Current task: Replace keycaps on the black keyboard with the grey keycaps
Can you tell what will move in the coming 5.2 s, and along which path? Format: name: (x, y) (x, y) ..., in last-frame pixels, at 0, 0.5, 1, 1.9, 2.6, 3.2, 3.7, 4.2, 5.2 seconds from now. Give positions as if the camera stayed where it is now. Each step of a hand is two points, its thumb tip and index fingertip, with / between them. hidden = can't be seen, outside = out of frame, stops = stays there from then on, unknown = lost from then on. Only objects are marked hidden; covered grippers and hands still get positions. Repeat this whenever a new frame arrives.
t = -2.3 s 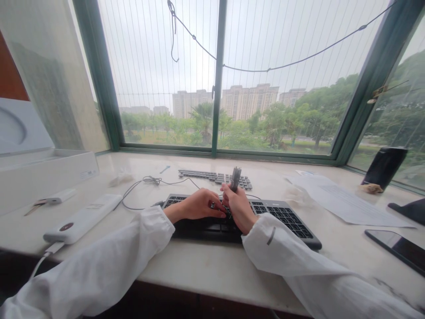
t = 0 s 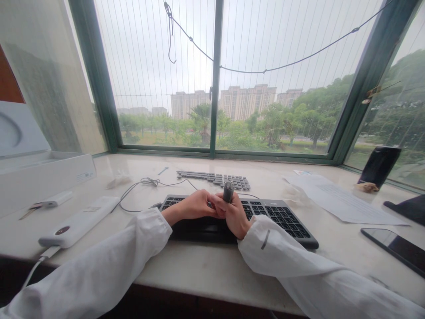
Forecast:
grey keycap puller tool: (228, 193) (226, 196) (224, 197) (221, 201) (221, 201) (219, 204) (210, 224) (225, 195) (243, 183)
left hand: (223, 218)/(222, 216) (222, 217)/(217, 216) (222, 218)/(214, 215) (219, 216)/(207, 212) (218, 215)/(206, 212) (217, 213)/(205, 211) (219, 215)/(216, 217) (222, 216)/(215, 216) (226, 205)/(226, 203)
right hand: (212, 195)/(223, 212) (208, 199)/(223, 212) (209, 200)/(223, 212) (210, 204)/(224, 213) (209, 204)/(223, 214) (210, 206)/(223, 214) (202, 225)/(217, 235) (215, 197)/(228, 210) (234, 198)/(237, 199)

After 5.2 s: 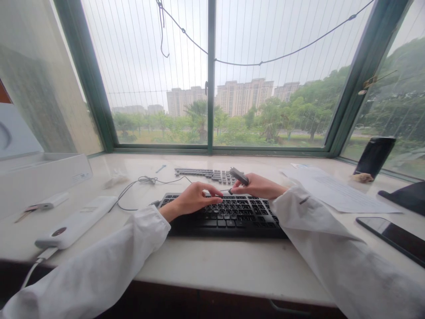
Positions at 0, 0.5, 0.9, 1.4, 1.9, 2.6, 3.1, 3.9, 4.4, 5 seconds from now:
grey keycap puller tool: (240, 177) (231, 179) (230, 179) (229, 182) (229, 183) (228, 183) (229, 182) (228, 183) (234, 179) (230, 180)
black keycap: (230, 191) (219, 193) (217, 191) (217, 195) (219, 195) (218, 197) (217, 195) (201, 177) (202, 173) hidden
left hand: (223, 200)/(223, 198) (222, 198)/(222, 192) (220, 196)/(217, 190) (220, 201)/(214, 196) (222, 202)/(223, 194) (222, 205)/(217, 196) (219, 200)/(217, 195) (201, 179)/(200, 177) (202, 176)/(202, 175) (201, 176)/(202, 176)
right hand: (232, 192)/(234, 193) (219, 191)/(222, 195) (219, 192)/(222, 196) (218, 195)/(221, 200) (220, 195)/(223, 200) (219, 196)/(223, 199) (220, 193)/(224, 199) (235, 186)/(234, 186) (242, 182)/(240, 184) (240, 184)/(239, 185)

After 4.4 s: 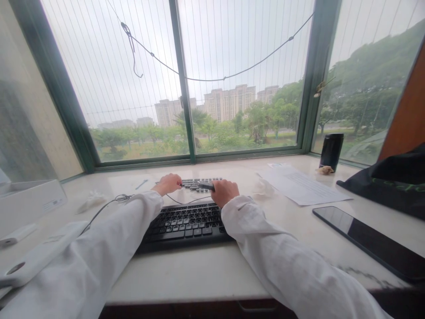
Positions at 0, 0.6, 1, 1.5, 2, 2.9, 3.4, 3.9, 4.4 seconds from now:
grey keycap puller tool: (207, 187) (204, 189) (204, 189) (203, 189) (202, 187) (195, 189) (191, 191) stops
left hand: (181, 187)/(182, 185) (181, 187)/(182, 187) (181, 186)/(182, 186) (182, 184)/(182, 184) (188, 216)/(188, 213) (185, 225)/(187, 221) stops
right hand: (214, 189)/(214, 191) (213, 192)/(213, 192) (212, 192)/(213, 193) (211, 192)/(212, 194) (203, 189)/(203, 194) (180, 187)/(191, 200) (176, 191)/(184, 205) stops

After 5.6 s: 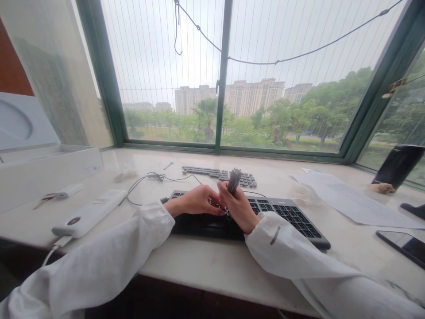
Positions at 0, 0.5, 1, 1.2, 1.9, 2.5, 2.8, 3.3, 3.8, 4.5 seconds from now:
grey keycap puller tool: (233, 183) (233, 186) (231, 192) (228, 193) stops
left hand: (224, 215)/(223, 213) (224, 215)/(218, 212) (222, 213)/(216, 210) (222, 212)/(216, 210) (216, 193)/(219, 191) (218, 189)/(220, 188) (217, 188)/(220, 188) (220, 186)/(220, 187) (218, 189)/(221, 189) (214, 190)/(222, 186)
right hand: (219, 185)/(224, 199) (219, 187)/(222, 201) (214, 193)/(218, 205) (214, 193)/(218, 204) (229, 195)/(222, 193) (229, 194)/(221, 187) (230, 194)/(221, 185) (230, 194)/(221, 184) stops

